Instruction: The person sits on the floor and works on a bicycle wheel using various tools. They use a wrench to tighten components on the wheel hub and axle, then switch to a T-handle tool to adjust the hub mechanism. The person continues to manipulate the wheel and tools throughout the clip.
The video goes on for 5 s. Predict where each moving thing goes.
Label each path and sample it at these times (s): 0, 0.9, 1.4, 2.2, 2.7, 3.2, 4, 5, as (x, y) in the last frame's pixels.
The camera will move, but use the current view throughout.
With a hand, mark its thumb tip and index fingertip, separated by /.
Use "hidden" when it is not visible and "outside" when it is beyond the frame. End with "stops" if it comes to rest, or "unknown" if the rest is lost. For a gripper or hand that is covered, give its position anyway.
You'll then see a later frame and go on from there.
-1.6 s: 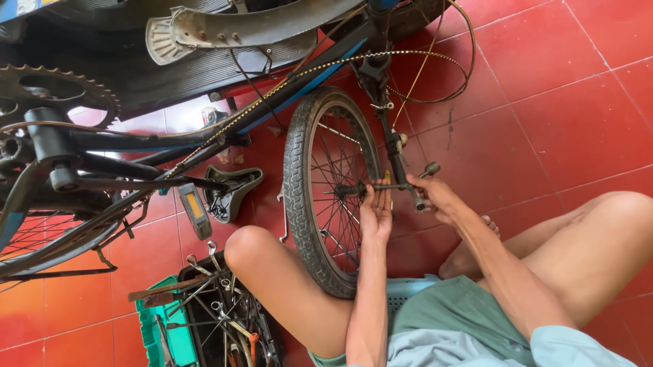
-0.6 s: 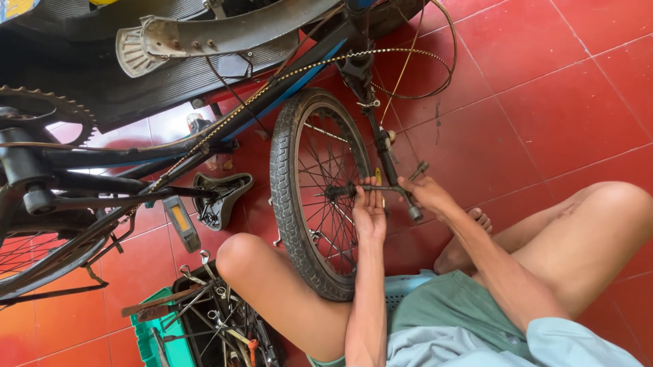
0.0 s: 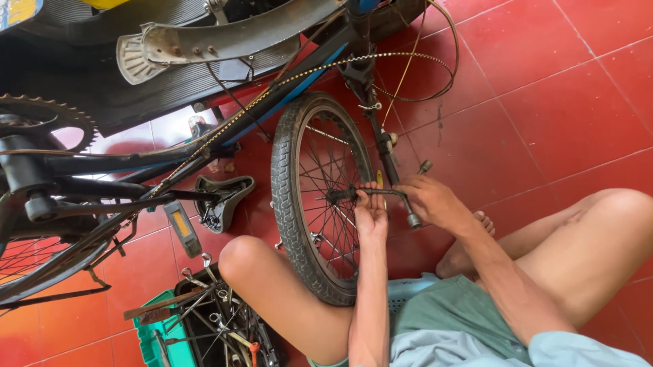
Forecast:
Y-shaped socket wrench: (404, 193) (402, 187) (403, 188) (402, 183) (402, 187) (402, 180) stops
right hand: (410, 202)/(396, 187) (413, 191)/(419, 171) (395, 185)/(411, 202) (398, 186)/(408, 193) (406, 169)/(410, 179) (398, 176)/(402, 177) (412, 194)/(396, 175) (396, 171)/(402, 177)

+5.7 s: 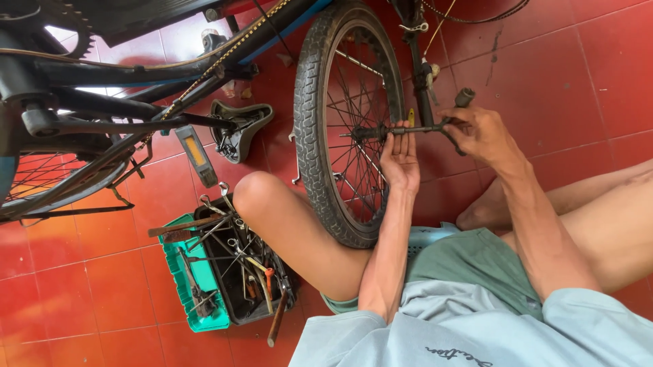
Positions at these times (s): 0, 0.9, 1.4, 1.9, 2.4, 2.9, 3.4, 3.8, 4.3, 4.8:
right hand: (443, 128)/(437, 110) (438, 120)/(431, 116) (442, 130)/(437, 114) (427, 128)/(439, 126) (425, 119)/(427, 132) (415, 121)/(432, 119) (435, 128)/(450, 130) (434, 133)/(441, 132) (427, 120)/(432, 121) (431, 117)/(435, 131)

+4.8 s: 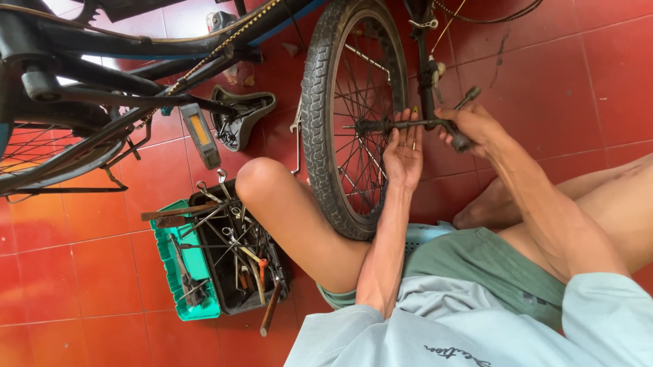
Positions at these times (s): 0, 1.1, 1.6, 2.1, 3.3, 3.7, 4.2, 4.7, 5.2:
right hand: (436, 110)/(439, 124) (443, 118)/(449, 120) (432, 122)/(443, 118) (429, 113)/(437, 126) (434, 117)/(447, 113) (436, 122)/(425, 112) (428, 115)/(434, 112) (421, 99)/(432, 123) (428, 99)/(438, 131)

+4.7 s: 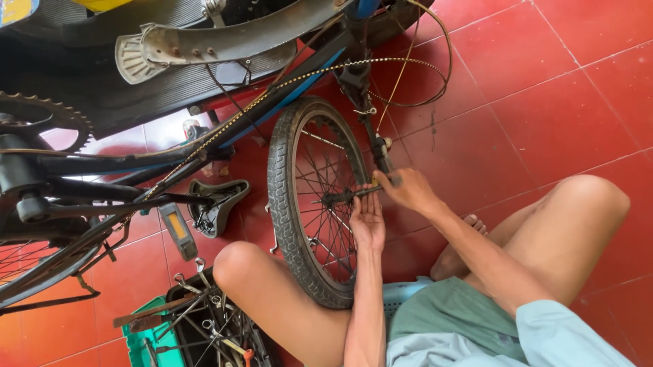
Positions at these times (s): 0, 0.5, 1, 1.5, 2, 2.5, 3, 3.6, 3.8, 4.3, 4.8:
bicycle wheel: (321, 201) (321, 202) (320, 202) (318, 200) (318, 200) (317, 199) (316, 199) (316, 200) (316, 201) (322, 200) (380, 175)
Y-shaped socket wrench: (385, 185) (396, 190) (422, 189) (413, 209) (415, 214) (414, 215) (414, 215) (414, 215) (414, 215) (414, 215) hidden
left hand: (358, 196)/(359, 187) (354, 195)/(358, 188) (356, 198)/(361, 193) (358, 198)/(359, 198) (367, 209)/(366, 200) (367, 208)/(367, 200) (369, 215)/(348, 220) (361, 230)/(327, 228) (350, 231)/(314, 230) (354, 233)/(313, 234) (371, 217)/(343, 205)
right hand: (371, 174)/(386, 191) (377, 173)/(391, 197) (410, 188)/(410, 194) (411, 207)/(412, 208) (410, 213)/(417, 202) (392, 188)/(393, 186) (345, 170)/(347, 182) (333, 176)/(342, 183) (333, 179)/(339, 187) (351, 183)/(355, 192) (398, 178)/(411, 187)

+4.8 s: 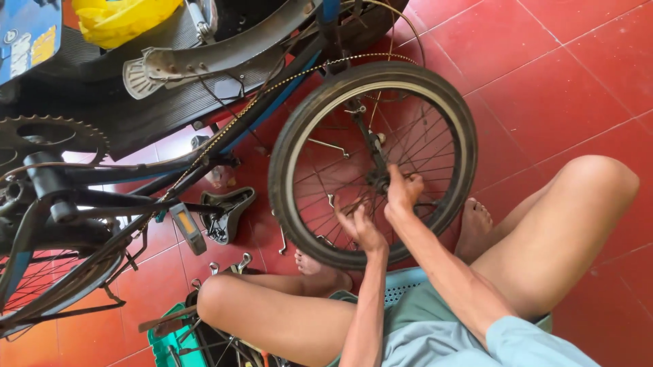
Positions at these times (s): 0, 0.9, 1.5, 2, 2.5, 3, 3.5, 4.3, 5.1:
bicycle wheel: (373, 166) (390, 158) (390, 156) stops
silver open-end wrench: (305, 236) (305, 236) (305, 236) (305, 236) (305, 236) (305, 236) (305, 236) (298, 245) (298, 192)
left hand: (364, 203)/(338, 195) (369, 181)/(367, 174) (365, 185)/(365, 177) (310, 207)/(307, 202) (269, 243)/(267, 238) (285, 251)/(283, 247) (304, 249)/(302, 248) (290, 272)/(276, 270) (306, 223)/(299, 221)
right hand: (389, 165)/(403, 173) (399, 151)/(417, 165) (402, 147)/(423, 151) (340, 136)/(353, 123) (270, 219)/(267, 203) (298, 238)/(297, 221) (306, 243)/(316, 223) (323, 263)/(315, 248) (285, 206)/(283, 209)

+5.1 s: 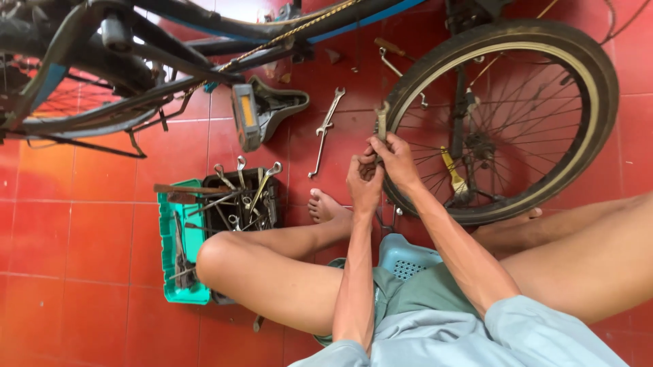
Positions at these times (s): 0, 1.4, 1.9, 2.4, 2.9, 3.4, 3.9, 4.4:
bicycle wheel: (497, 124) (481, 128) (476, 134) (463, 145) (411, 146) (396, 139) (393, 138) (393, 134)
silver open-end wrench: (382, 126) (506, 150) (510, 151) (525, 160) (481, 155) (454, 139) (456, 141) (426, 164)
left hand: (380, 165)/(374, 161) (459, 122)/(436, 127) (457, 112)/(463, 114) (476, 135)/(468, 159) (425, 154)/(437, 189) (397, 133)/(411, 158) (406, 130)/(402, 117) (398, 136)/(391, 126)
right hand: (372, 140)/(366, 141) (488, 147)/(489, 162) (490, 151)/(491, 158) (501, 163)/(498, 173) (457, 165)/(461, 174) (436, 148)/(442, 154) (468, 143)/(447, 156) (433, 165)/(425, 180)

